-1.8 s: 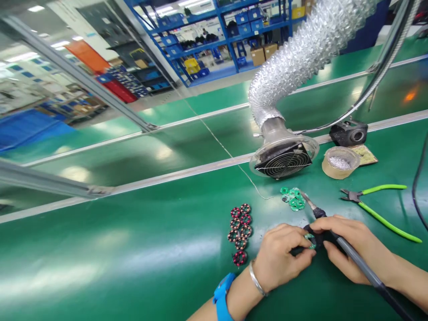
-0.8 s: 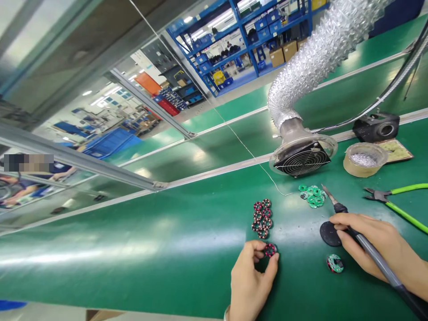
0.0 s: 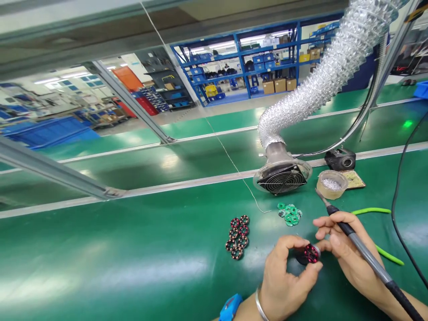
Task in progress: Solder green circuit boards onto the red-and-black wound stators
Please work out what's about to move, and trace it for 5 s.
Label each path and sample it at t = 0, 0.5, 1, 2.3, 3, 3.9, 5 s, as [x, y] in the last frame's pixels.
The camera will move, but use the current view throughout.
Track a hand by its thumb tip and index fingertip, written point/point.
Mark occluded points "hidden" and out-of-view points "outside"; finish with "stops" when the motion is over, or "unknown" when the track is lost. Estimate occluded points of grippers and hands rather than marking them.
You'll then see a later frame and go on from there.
soldering iron: [356, 241] [352, 239] [338, 261] [328, 265] [333, 256] [375, 229] [361, 264]
green-handled cutters: [374, 227] [374, 227] [374, 227] [374, 227] [374, 227] [355, 220] [331, 248]
left hand: [311, 263]/[304, 247] [319, 272]/[308, 250] [313, 269]/[312, 270] [304, 259]/[303, 249] [304, 258]/[299, 252] [308, 258]/[311, 252] [313, 252]/[311, 257]
right hand: [333, 237]/[332, 222] [333, 241]/[329, 222] [322, 267]/[305, 249] [309, 255]/[301, 245] [319, 254]/[307, 243] [359, 240]/[355, 212] [340, 257]/[327, 246]

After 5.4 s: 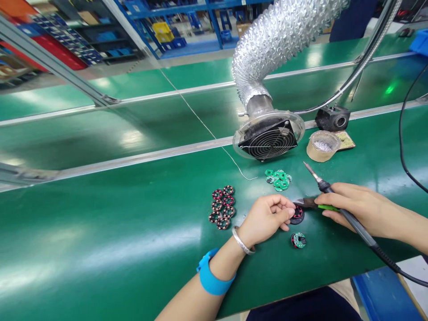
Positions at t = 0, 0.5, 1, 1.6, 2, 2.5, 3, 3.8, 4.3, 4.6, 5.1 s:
soldering iron: [348, 215] [343, 217] [353, 203] [342, 199] [332, 203] [328, 211] [325, 221] [318, 211] [320, 209] [319, 215] [323, 223]
round green circuit board: hidden hidden hidden [288, 193] [291, 198] [300, 205] [293, 205] [296, 211] [295, 211] [296, 213] [293, 208]
green-handled cutters: [321, 205] [318, 208] [330, 193] [351, 179] stops
left hand: [299, 212]/[294, 212] [299, 212]/[293, 213] [297, 213]/[292, 214] [281, 191]/[284, 188] [286, 198]/[294, 192] [288, 207]/[298, 210] [291, 207]/[291, 221] [288, 223]/[299, 228] [285, 215]/[287, 218] stops
right hand: [327, 211]/[316, 205] [323, 213]/[312, 207] [334, 199]/[326, 191] [321, 185]/[312, 181] [313, 190]/[304, 188] [305, 211]/[301, 201] [303, 218]/[295, 210] [298, 222]/[292, 206] [301, 217]/[293, 204] [302, 213]/[291, 208] [305, 214]/[294, 216]

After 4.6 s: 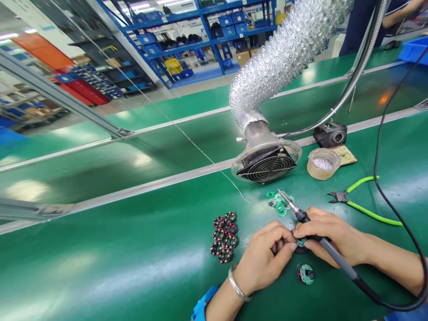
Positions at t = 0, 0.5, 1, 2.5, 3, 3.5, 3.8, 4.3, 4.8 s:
soldering iron: [326, 244] [331, 256] [371, 262] [374, 265] [373, 266] [370, 267] [368, 267] [369, 270] [373, 270]
black round fixture disc: [300, 246] [298, 236] [300, 241] stops
right hand: [308, 242]/[295, 238] [311, 244]/[298, 248] [342, 251]/[325, 229] [351, 264]/[334, 256] [348, 265]/[331, 260] [345, 268]/[329, 263] [344, 266]/[330, 264] [345, 272]/[327, 264] [349, 268]/[331, 263]

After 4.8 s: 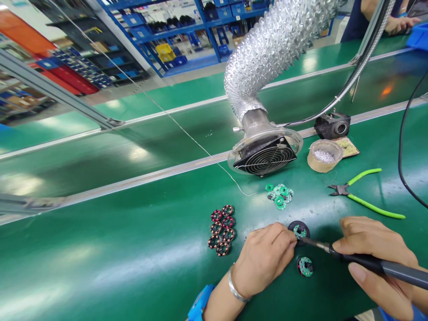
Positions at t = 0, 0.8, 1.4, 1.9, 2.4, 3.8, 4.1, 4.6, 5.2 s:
soldering iron: [380, 267] [328, 239] [344, 240] [352, 241] [348, 256] [369, 254] [371, 254] [344, 238] [331, 240]
solder wire: [182, 128] [182, 128] [179, 127] [147, 125] [147, 121] [160, 140] [161, 138] [168, 135] [168, 135]
left hand: [293, 242]/[295, 243] [289, 240]/[292, 244] [242, 203]/[248, 193] [263, 215]/[271, 218] [285, 238]/[287, 252] [280, 246]/[287, 251] [279, 245]/[286, 251] [289, 242]/[291, 236] [296, 235]/[301, 225]
right hand: [353, 264]/[334, 258] [305, 229]/[293, 226] [314, 226]/[305, 221] [315, 228]/[308, 218] [315, 237]/[307, 234] [345, 258]/[330, 254] [346, 257]/[330, 252] [317, 226]/[305, 218] [309, 231]/[297, 224]

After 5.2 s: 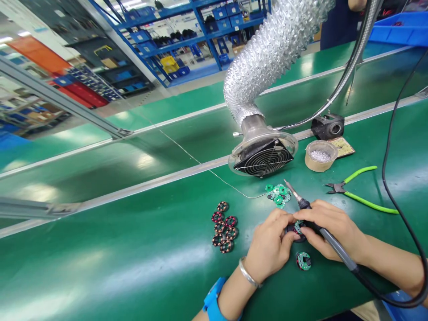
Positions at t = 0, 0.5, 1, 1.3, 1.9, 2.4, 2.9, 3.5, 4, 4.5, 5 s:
soldering iron: [326, 235] [325, 235] [328, 245] [327, 248] [357, 247] [326, 235] [332, 234] [352, 250] [352, 251] [360, 237] [326, 236]
left hand: [295, 232]/[300, 223] [294, 234]/[299, 238] [293, 230]/[293, 235] [291, 232]/[291, 237] [290, 233]/[292, 239] [289, 233]/[291, 239] [290, 236]/[292, 242] [290, 238]/[291, 243] [288, 237]/[290, 242] [292, 242]/[291, 234] [299, 241]/[298, 227]
right hand: [306, 227]/[293, 220] [307, 225]/[293, 219] [308, 230]/[293, 230] [309, 233]/[292, 232] [334, 248]/[319, 239] [306, 224]/[292, 218] [311, 223]/[295, 212] [331, 250]/[315, 245] [332, 250]/[315, 246] [329, 225]/[318, 211] [305, 226]/[293, 223]

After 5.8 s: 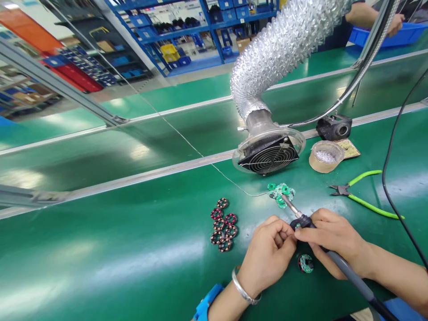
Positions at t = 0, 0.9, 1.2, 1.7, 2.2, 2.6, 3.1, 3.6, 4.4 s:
soldering iron: [333, 256] [365, 266] [364, 267] [370, 265] [362, 268] [368, 266] [329, 247] [339, 241] [332, 241]
round green circuit board: [298, 227] [302, 230] [302, 229] [302, 229] [302, 229] [302, 230] [299, 232] [309, 231] [304, 234]
left hand: [292, 237]/[295, 243] [291, 239]/[296, 243] [290, 239]/[296, 243] [290, 239]/[296, 244] [289, 239]/[296, 243] [290, 239]/[295, 244] [291, 239]/[295, 243] [296, 239]/[297, 238] [295, 240]/[303, 235]
right hand: [315, 239]/[297, 237] [338, 261]/[324, 256] [337, 259]/[322, 255] [344, 258]/[329, 255] [339, 261]/[322, 255] [343, 260]/[327, 254] [307, 235]/[294, 232] [316, 236]/[302, 228] [309, 237]/[297, 228]

